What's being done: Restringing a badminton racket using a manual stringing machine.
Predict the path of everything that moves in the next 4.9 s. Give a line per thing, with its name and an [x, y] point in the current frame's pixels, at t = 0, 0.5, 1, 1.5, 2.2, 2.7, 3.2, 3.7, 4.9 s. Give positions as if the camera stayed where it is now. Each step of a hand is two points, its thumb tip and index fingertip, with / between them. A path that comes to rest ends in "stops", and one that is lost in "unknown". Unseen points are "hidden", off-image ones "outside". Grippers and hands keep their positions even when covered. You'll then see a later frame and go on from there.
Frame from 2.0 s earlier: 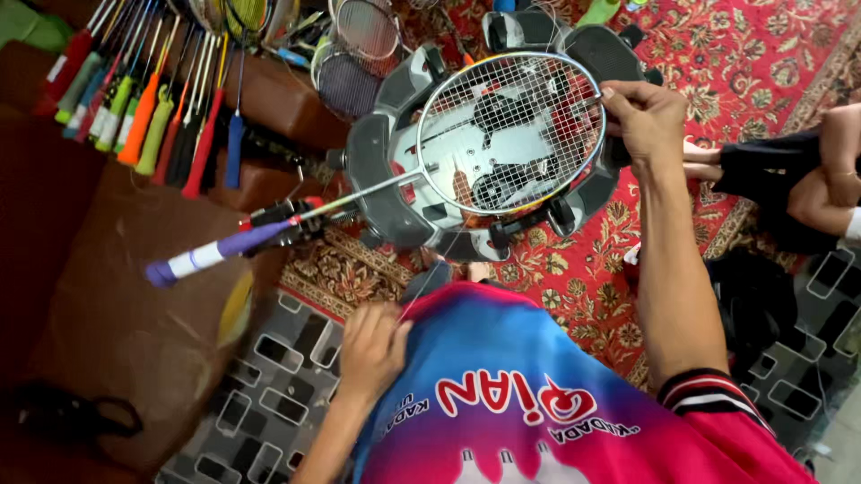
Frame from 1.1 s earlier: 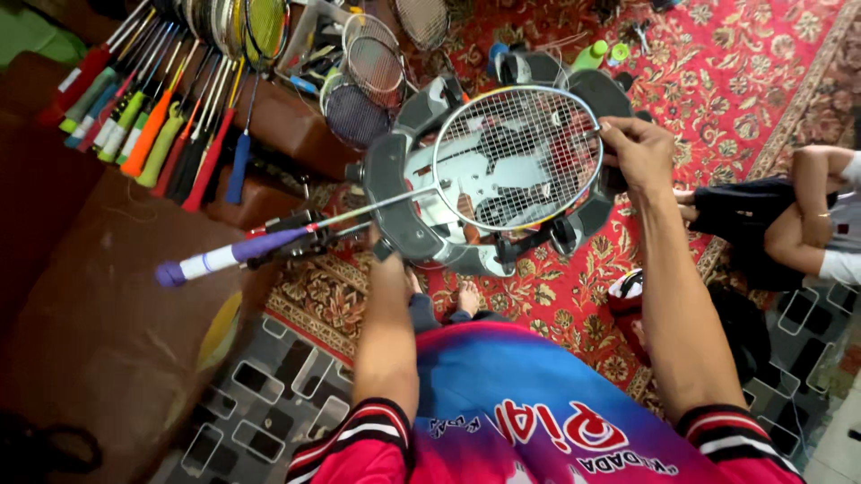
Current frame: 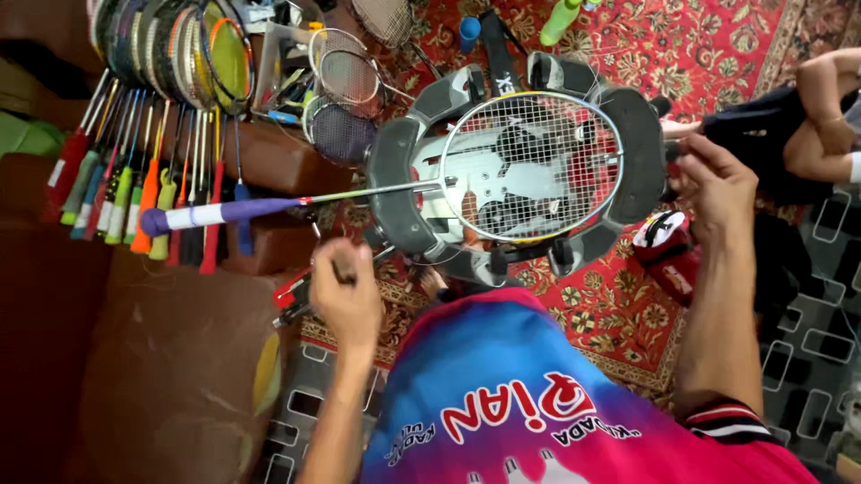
badminton racket with purple grip: [507, 172] [504, 168] [501, 159] [528, 173] [531, 166] [534, 171] [533, 175] [532, 179] [525, 167]
gray stringing machine turntable: [517, 172] [519, 167] [509, 170] [522, 191] [532, 194] [532, 195] [533, 202] [529, 205] [526, 204]
left hand: [360, 249]/[349, 247] [381, 163]/[368, 156] [384, 203]/[365, 181] [497, 269]/[482, 249] [488, 247]/[474, 240] [503, 256]/[480, 246] [503, 261]/[472, 246] [466, 316]/[448, 301] [444, 301]/[450, 300]
right hand: [681, 157]/[691, 137] [643, 229]/[646, 215] [625, 269]/[610, 287] [572, 308]/[595, 294] [527, 325]/[566, 304] [564, 304]/[531, 316] [563, 302]/[534, 331] [501, 285]/[504, 279] [501, 268]/[503, 272]

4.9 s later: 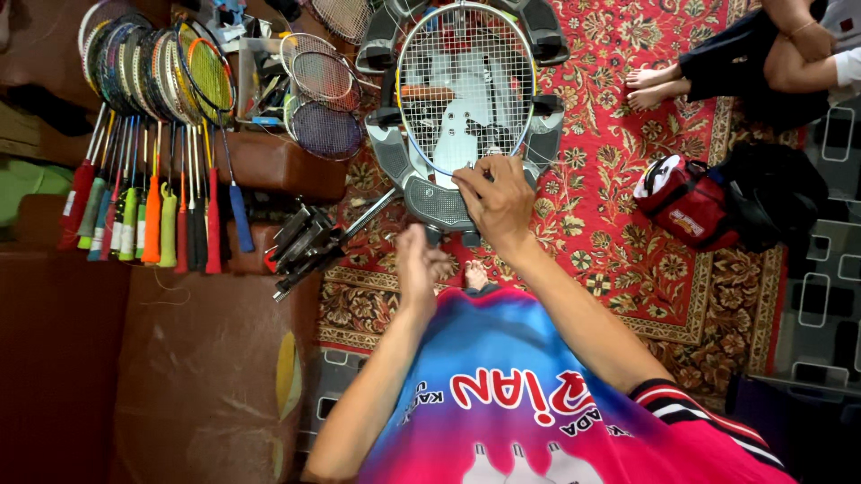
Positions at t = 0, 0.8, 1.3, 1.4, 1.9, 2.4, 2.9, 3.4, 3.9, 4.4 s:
left hand: [415, 227]/[425, 232] [450, 247]/[422, 234] [448, 243]/[422, 233] [442, 244]/[435, 243] [449, 240]/[426, 233] [446, 240]/[423, 230] [433, 236]/[420, 236] [428, 232]/[437, 240] [465, 247]/[462, 252] [372, 119]/[351, 77]
right hand: [458, 175]/[460, 178] [537, 217]/[499, 253] [493, 251]/[527, 225] [502, 240]/[515, 230] [460, 190]/[481, 170] [456, 182]/[472, 167] [506, 239]/[527, 231] [499, 234]/[505, 240] [485, 251]/[509, 237] [598, 164]/[597, 163]

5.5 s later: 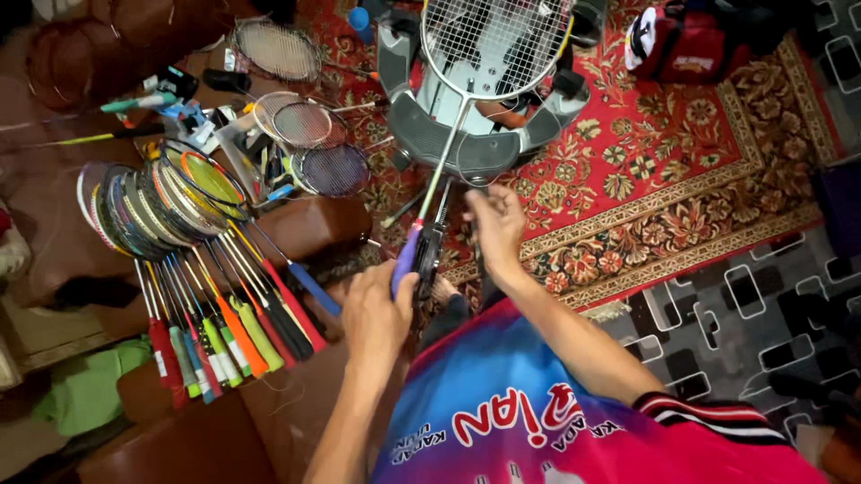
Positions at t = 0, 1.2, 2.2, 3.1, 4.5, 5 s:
gray stringing machine turntable: [487, 54] [493, 30] [494, 25] [499, 22] [484, 29] [481, 26]
left hand: [417, 277]/[396, 264] [420, 179]/[403, 166] [404, 166]/[412, 174] [431, 181]/[411, 169] [402, 164]/[426, 194] [393, 162]/[411, 181]
right hand: [472, 193]/[486, 191] [481, 196]/[481, 197] [492, 197]/[491, 205] [506, 179]/[484, 194] [480, 101]/[499, 83] [526, 81]/[540, 77]

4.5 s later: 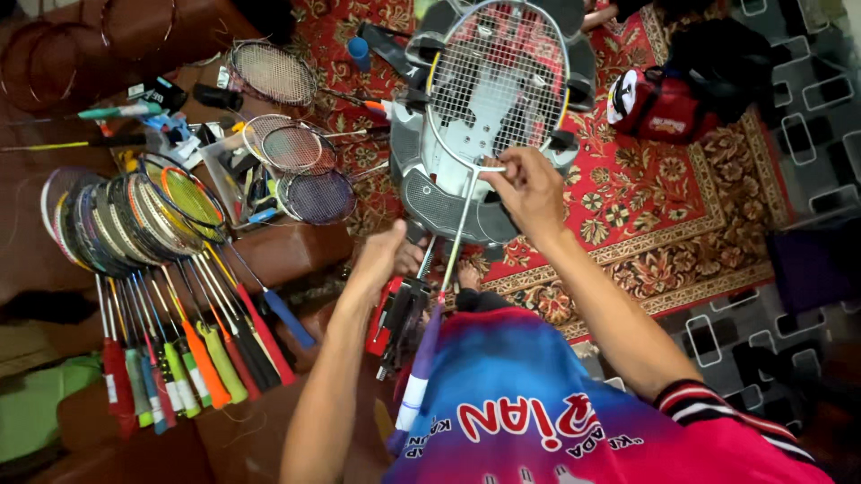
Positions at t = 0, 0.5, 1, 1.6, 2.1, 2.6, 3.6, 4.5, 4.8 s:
badminton racket with purple grip: [492, 106] [492, 106] [492, 106] [492, 106] [492, 106] [492, 106] [485, 109] [464, 121] [468, 111]
orange-handled stringing tool: [504, 169] [504, 169] [504, 169] [504, 169] [504, 169] [504, 169] [504, 169] [504, 169] [448, 144]
left hand: [401, 220]/[421, 249] [392, 217]/[408, 236] [427, 239]/[407, 231] [418, 234]/[403, 222] [410, 224]/[406, 215] [407, 220]/[400, 209] [384, 208]/[371, 195] [524, 231]/[518, 244] [461, 179]/[446, 167]
right hand: [483, 172]/[502, 158] [529, 159]/[542, 157] [496, 255]/[492, 263] [493, 248]/[475, 256] [483, 246]/[480, 253] [482, 238]/[464, 247] [632, 112]/[627, 124] [648, 95]/[641, 104] [641, 142]/[636, 156]

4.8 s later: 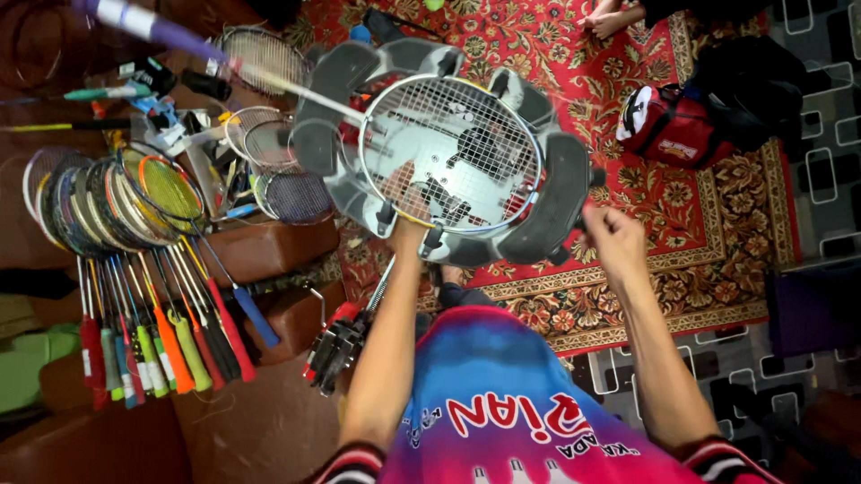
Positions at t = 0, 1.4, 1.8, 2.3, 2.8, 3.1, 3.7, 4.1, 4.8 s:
badminton racket with purple grip: [429, 142] [434, 163] [436, 161] [435, 166] stops
gray stringing machine turntable: [441, 153] [434, 189] [434, 190] [433, 192] [434, 194] [437, 198] [435, 191] stops
orange-handled stringing tool: [398, 181] hidden hidden hidden [396, 326] [397, 334] [399, 353] [449, 292] [481, 459]
thin white racket string: hidden [394, 270] [387, 266] [393, 272] [361, 295] [343, 307] [474, 278] [477, 271] [484, 339]
left hand: [410, 217]/[393, 204] [396, 283]/[398, 265] [388, 277]/[389, 262] [401, 286]/[402, 265] [391, 292]/[396, 272] [299, 383]/[300, 365] [383, 314]/[381, 303] [448, 268]/[455, 263] [505, 430]/[507, 427]
right hand: [590, 208]/[585, 220] [465, 283]/[478, 267] [453, 289]/[470, 271] [453, 288]/[471, 270] [455, 288]/[472, 271] [456, 293]/[472, 279] [470, 271]/[484, 264] [467, 268]/[483, 259] [488, 270]/[491, 250]

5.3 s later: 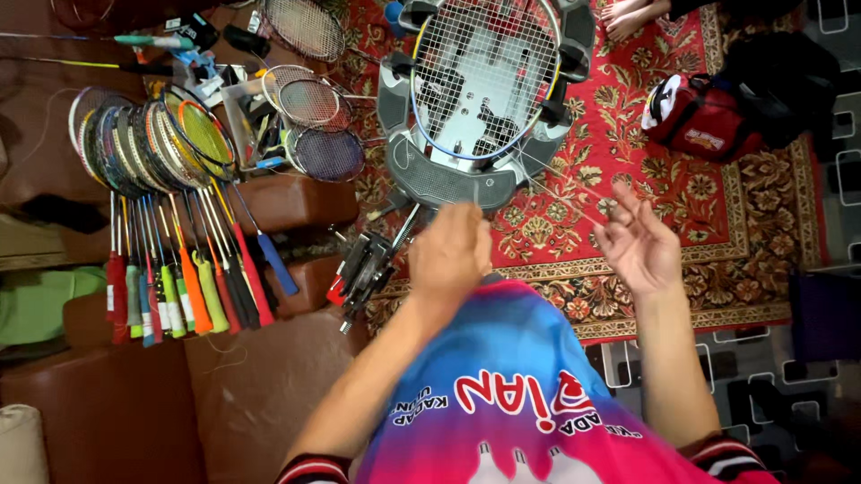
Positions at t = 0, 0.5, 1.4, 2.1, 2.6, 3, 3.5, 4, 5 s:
badminton racket with purple grip: [488, 65] [488, 65] [480, 73] [481, 63] [482, 52] [488, 53] [486, 54] stops
orange-handled stringing tool: [474, 261] [440, 190] [352, 313] [447, 194] [427, 190] [418, 247] [440, 216] [461, 187] [453, 186]
thin white racket string: [565, 188] [539, 161] [408, 206] [445, 148] [456, 174] [448, 178] [484, 180] [474, 171] [471, 178]
left hand: [485, 223]/[476, 219] [439, 157]/[434, 153] [364, 284]/[375, 271] [448, 162]/[442, 155] [432, 164]/[436, 161] [429, 222]/[434, 214] [398, 194]/[389, 191] [457, 152]/[450, 145] [443, 150]/[442, 145]
right hand: [644, 203]/[617, 182] [613, 210]/[639, 197] [493, 231]/[491, 218] [485, 196]/[492, 198] [491, 185]/[502, 187] [520, 173]/[532, 175] [512, 167]/[524, 168] [497, 167]/[511, 169] [489, 169]/[501, 172]

